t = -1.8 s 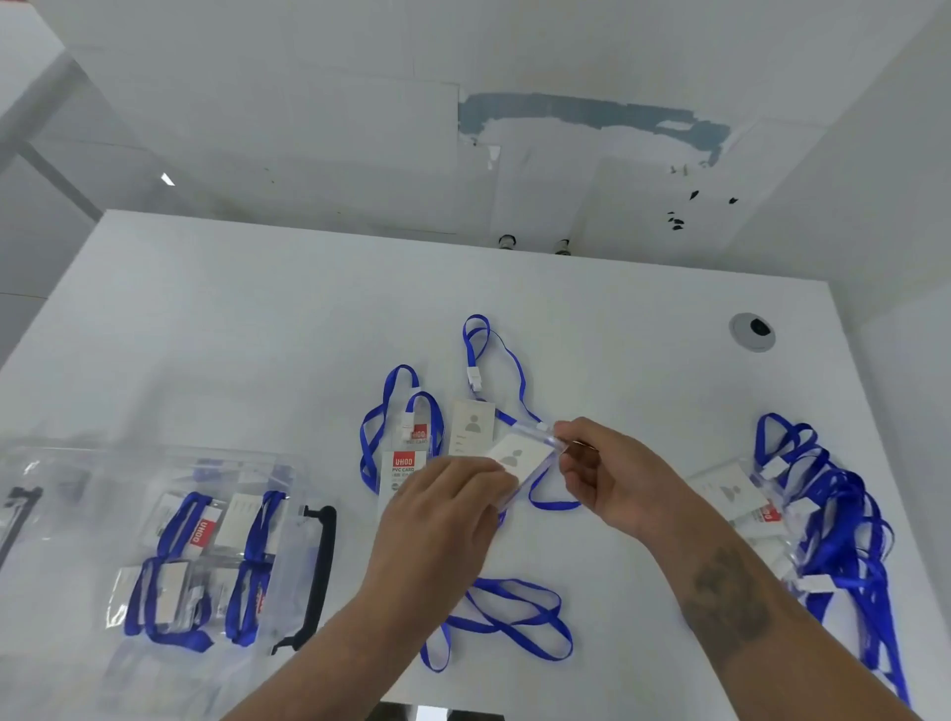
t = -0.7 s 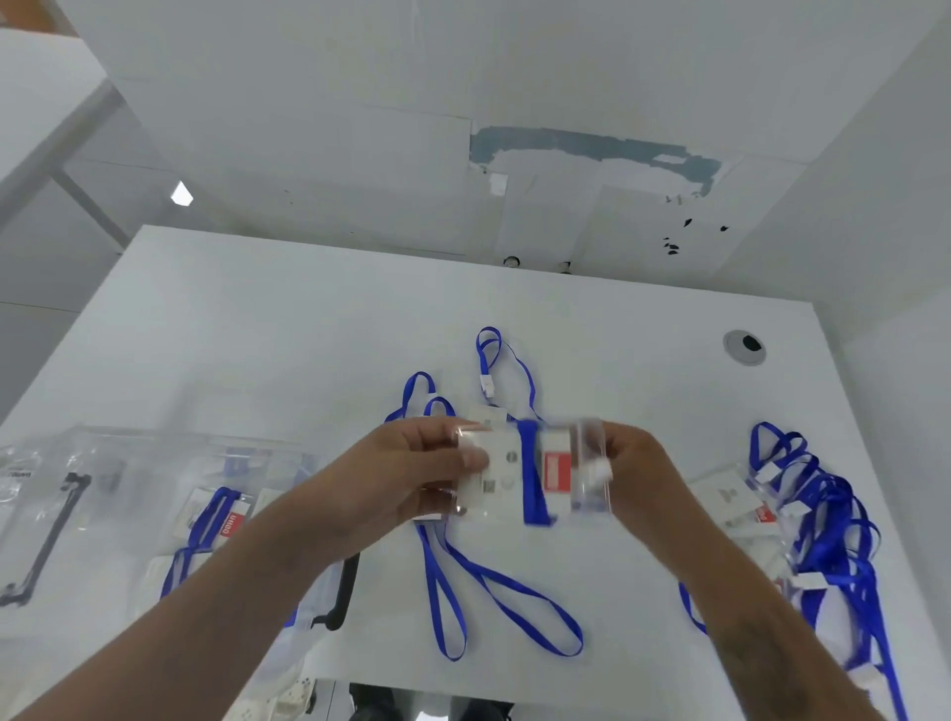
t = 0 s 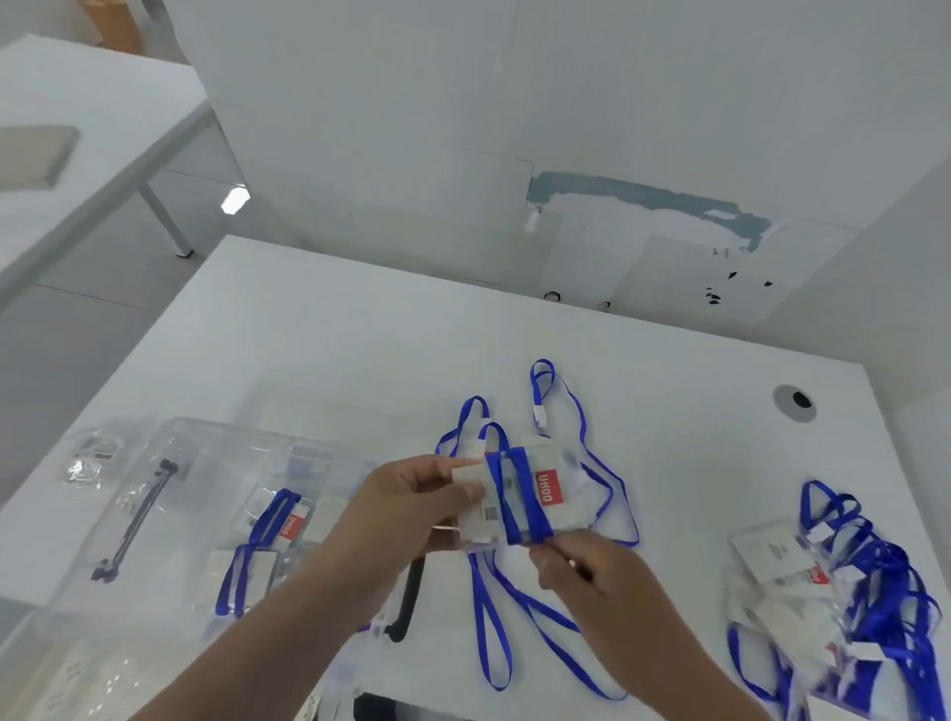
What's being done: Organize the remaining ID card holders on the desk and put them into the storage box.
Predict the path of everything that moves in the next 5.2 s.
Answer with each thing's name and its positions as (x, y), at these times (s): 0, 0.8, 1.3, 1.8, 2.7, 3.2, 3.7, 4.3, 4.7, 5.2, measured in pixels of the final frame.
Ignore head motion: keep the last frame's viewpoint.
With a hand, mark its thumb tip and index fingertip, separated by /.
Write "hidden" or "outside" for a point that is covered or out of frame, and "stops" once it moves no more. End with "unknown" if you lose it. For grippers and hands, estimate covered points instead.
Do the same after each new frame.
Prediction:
ID card holder with blue lanyard: (520, 494) (289, 550) (310, 596) (325, 599) stops
ID card holder with blue lanyard: (533, 464) (533, 464) (533, 464) (533, 464) (536, 461) (562, 456) (600, 467) (578, 577) (492, 511) (448, 521)
left hand: (481, 486)/(490, 477) (266, 525)/(252, 518) (297, 564)/(280, 562) (303, 507)/(301, 508) (539, 499)/(531, 461) (547, 456)/(558, 439) (587, 470)/(607, 454) (548, 536)/(581, 525) (469, 496)/(476, 478) (406, 519)/(419, 502)
right hand: (535, 552)/(529, 574) (290, 502)/(282, 498) (340, 556)/(335, 551) (314, 499)/(312, 472) (546, 434)/(555, 423) (587, 428)/(585, 429) (625, 440)/(595, 460) (591, 473)/(588, 474) (485, 584)/(494, 614) (457, 576)/(448, 587)

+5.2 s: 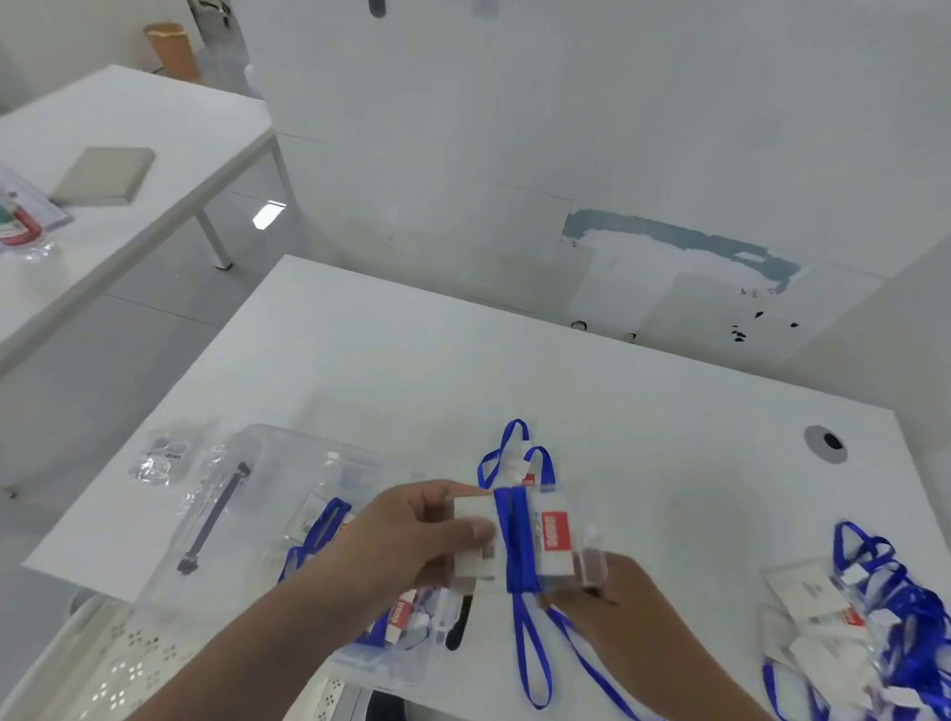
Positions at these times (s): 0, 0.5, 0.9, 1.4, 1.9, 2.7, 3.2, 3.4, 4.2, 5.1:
ID card holder with blue lanyard: (520, 537) (371, 600) (319, 567) (340, 536) (330, 512) (322, 540) (329, 545) (321, 533) (328, 520) (329, 521)
left hand: (488, 531)/(497, 517) (340, 579)/(359, 571) (282, 550)/(300, 540) (290, 512)/(310, 504) (293, 498)/(293, 479) (299, 519)/(310, 501) (300, 529)/(312, 510) (292, 504)/(306, 483) (322, 560)/(337, 527) (541, 462)/(549, 455)
right hand: (531, 588)/(526, 597) (383, 527)/(376, 519) (332, 482)/(299, 518) (315, 507)/(305, 532) (316, 538)/(324, 527) (316, 605)/(317, 564) (326, 541)/(338, 526) (343, 523)/(330, 517) (329, 523)/(329, 487) (556, 473)/(546, 464)

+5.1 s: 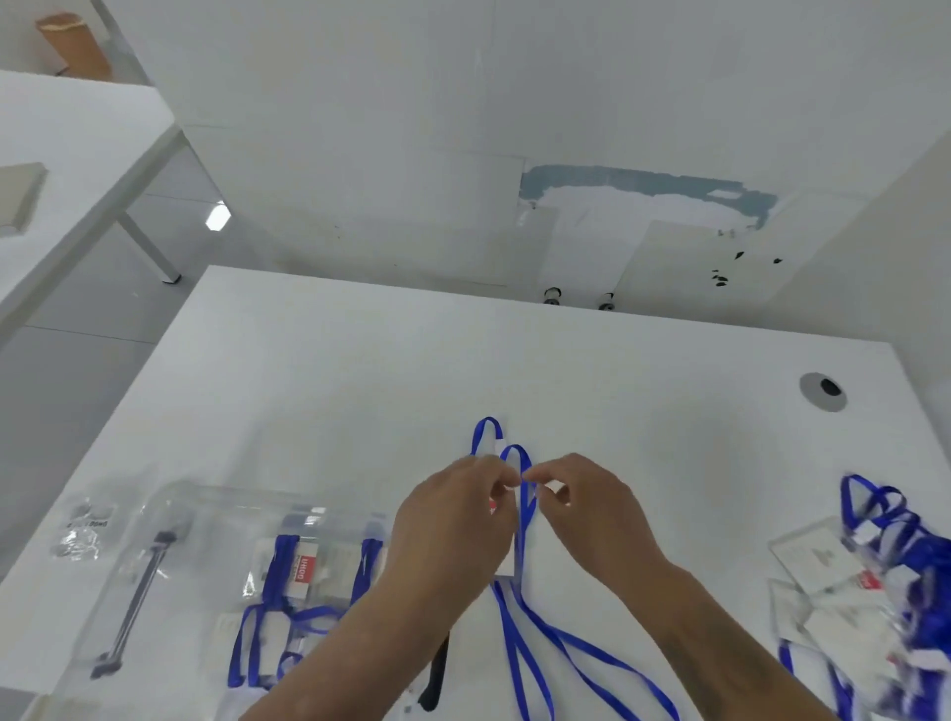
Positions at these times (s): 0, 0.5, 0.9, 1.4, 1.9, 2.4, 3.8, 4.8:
ID card holder with blue lanyard: (507, 557) (500, 519) (553, 477) (645, 464) (690, 599) (637, 437) (281, 608) (252, 593)
left hand: (512, 482)/(522, 470) (501, 454)/(503, 442) (566, 504)/(558, 483) (625, 473)/(625, 464) (629, 561)/(639, 554) (587, 417)/(594, 405) (268, 601)/(273, 590) (265, 531)/(278, 527)
right hand: (534, 483)/(524, 472) (506, 471)/(497, 455) (583, 467)/(578, 461) (691, 470)/(668, 483) (704, 508)/(688, 505) (621, 508)/(611, 527) (292, 590)/(300, 570) (287, 589)/(290, 575)

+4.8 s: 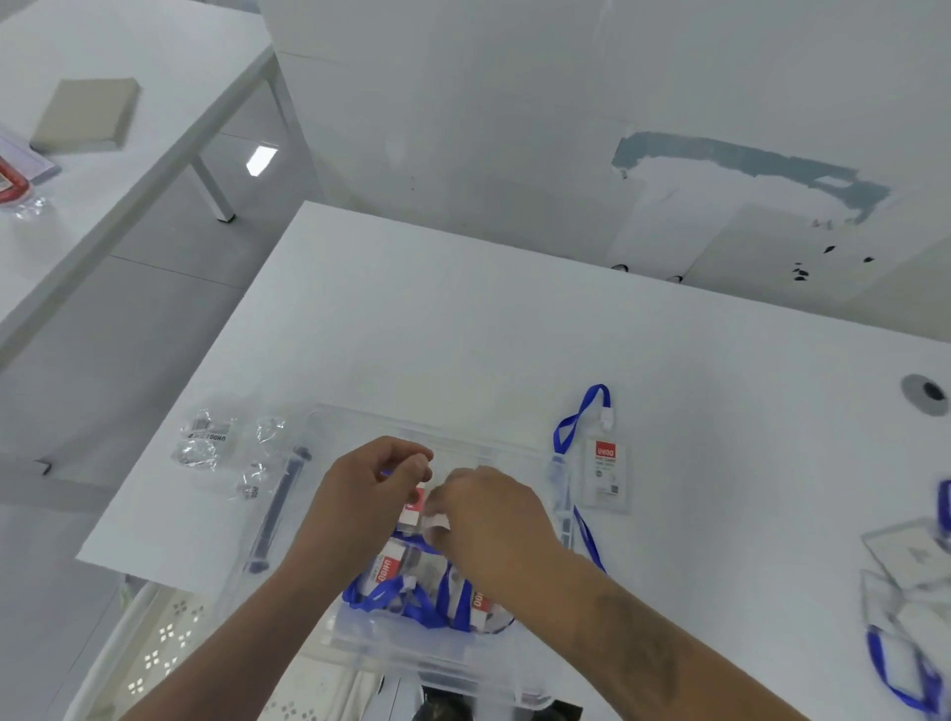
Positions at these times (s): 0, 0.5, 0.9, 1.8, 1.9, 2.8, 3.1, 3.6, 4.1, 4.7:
ID card holder with blue lanyard: (605, 471) (605, 471) (612, 474) (757, 395) (778, 377) (817, 434) (744, 449) (712, 463) (538, 530) (434, 577)
left hand: (417, 457)/(434, 454) (619, 378)/(628, 389) (600, 411)/(591, 420) (762, 397)/(754, 391) (784, 386)/(778, 382) (804, 449)/(787, 440) (691, 448)/(685, 442) (684, 477)/(666, 464) (509, 531)/(499, 524) (423, 552)/(409, 560)
right hand: (429, 515)/(424, 503) (661, 410)/(655, 407) (608, 402)/(617, 386) (790, 399)/(762, 397) (808, 401)/(778, 403) (797, 455)/(821, 478) (774, 516)/(752, 531) (718, 530)/(711, 548) (562, 520)/(565, 512) (499, 557)/(486, 544)

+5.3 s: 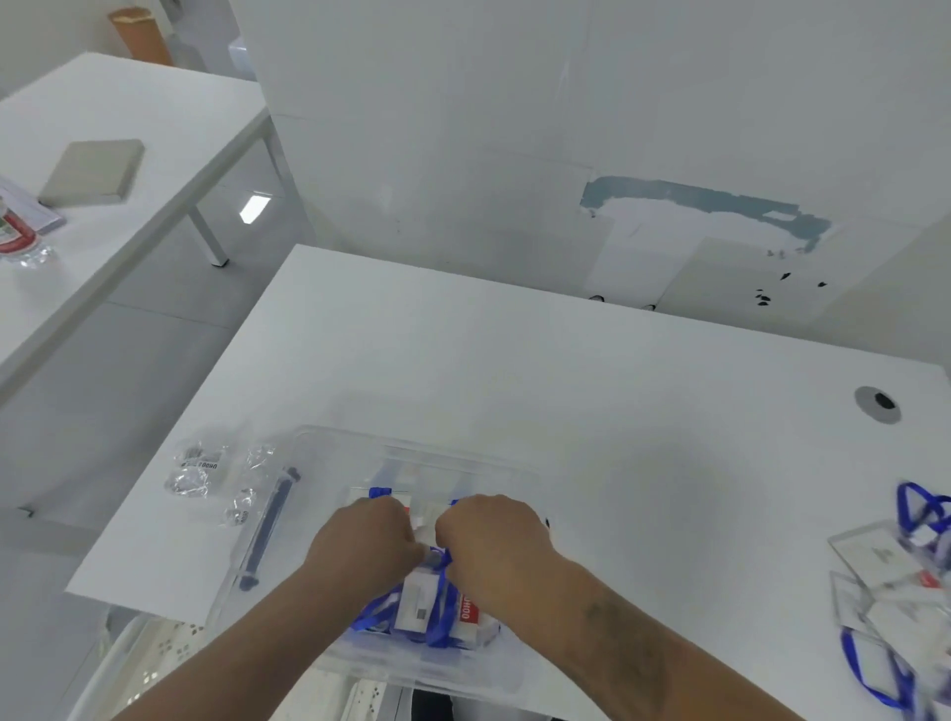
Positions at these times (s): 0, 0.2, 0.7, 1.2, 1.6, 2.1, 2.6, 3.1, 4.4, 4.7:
ID card holder with blue lanyard: (877, 555) (877, 555) (877, 555) (904, 552) (908, 548) (883, 481) (767, 423) (813, 370) (755, 518) (633, 442)
left hand: (422, 541)/(395, 557) (491, 498)/(493, 509) (853, 572)/(852, 571) (908, 589)/(892, 538) (891, 584)/(905, 535) (879, 480)/(902, 485) (784, 430)/(787, 424) (804, 372)/(823, 359) (724, 496)/(730, 491) (616, 442)/(615, 438)
right hand: (473, 548)/(461, 545) (511, 502)/(497, 488) (919, 606)/(900, 597) (938, 567)/(936, 541) outside/(950, 535) outside/(939, 469) (787, 470)/(757, 469) (814, 427)/(803, 451) (808, 412)/(801, 410) (685, 517)/(660, 532)

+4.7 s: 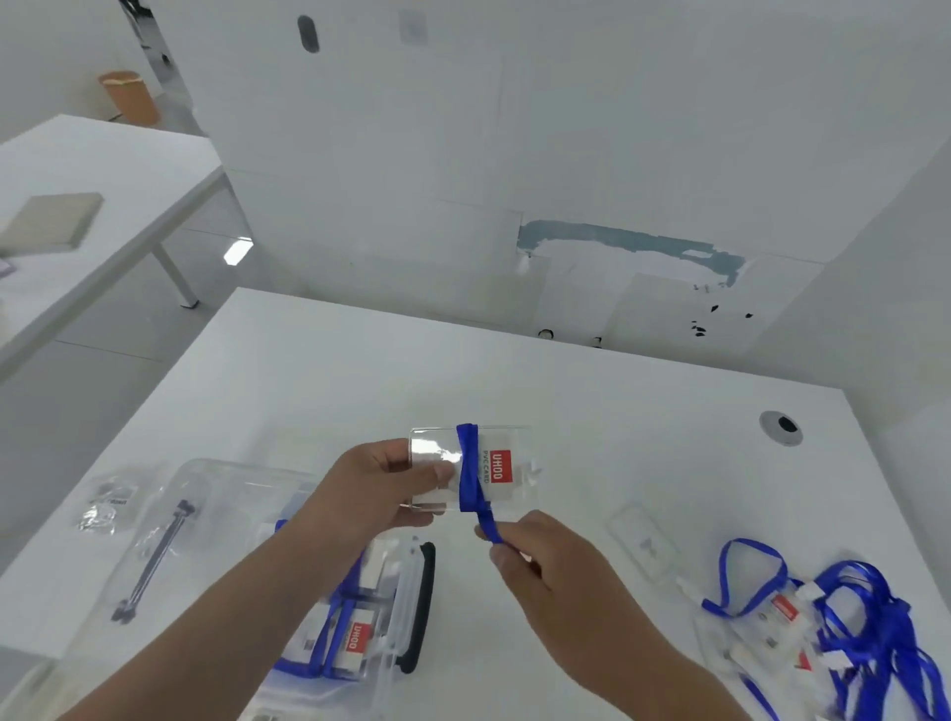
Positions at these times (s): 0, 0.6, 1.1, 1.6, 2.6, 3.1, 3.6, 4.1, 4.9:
ID card holder with blue lanyard: (471, 467) (295, 554) (253, 555) (245, 557) hidden hidden hidden hidden (338, 537)
ID card holder with blue lanyard: (643, 541) (643, 541) (643, 541) (643, 541) (645, 544) (631, 553) (624, 470) (630, 404) (606, 419)
left hand: (449, 467)/(453, 464) (293, 552)/(300, 546) (250, 547)/(249, 551) (247, 525)/(243, 494) (648, 527)/(643, 499) (634, 522)/(605, 495) (619, 466)/(615, 465) (623, 403)/(629, 393) (583, 402)/(593, 406)
right hand: (498, 535)/(481, 550) (335, 532)/(335, 517) (291, 533)/(290, 536) (280, 556)/(279, 533) (681, 565)/(687, 541) (682, 561)/(680, 551) (696, 484)/(701, 475) (701, 421)/(692, 428) (670, 411)/(655, 404)

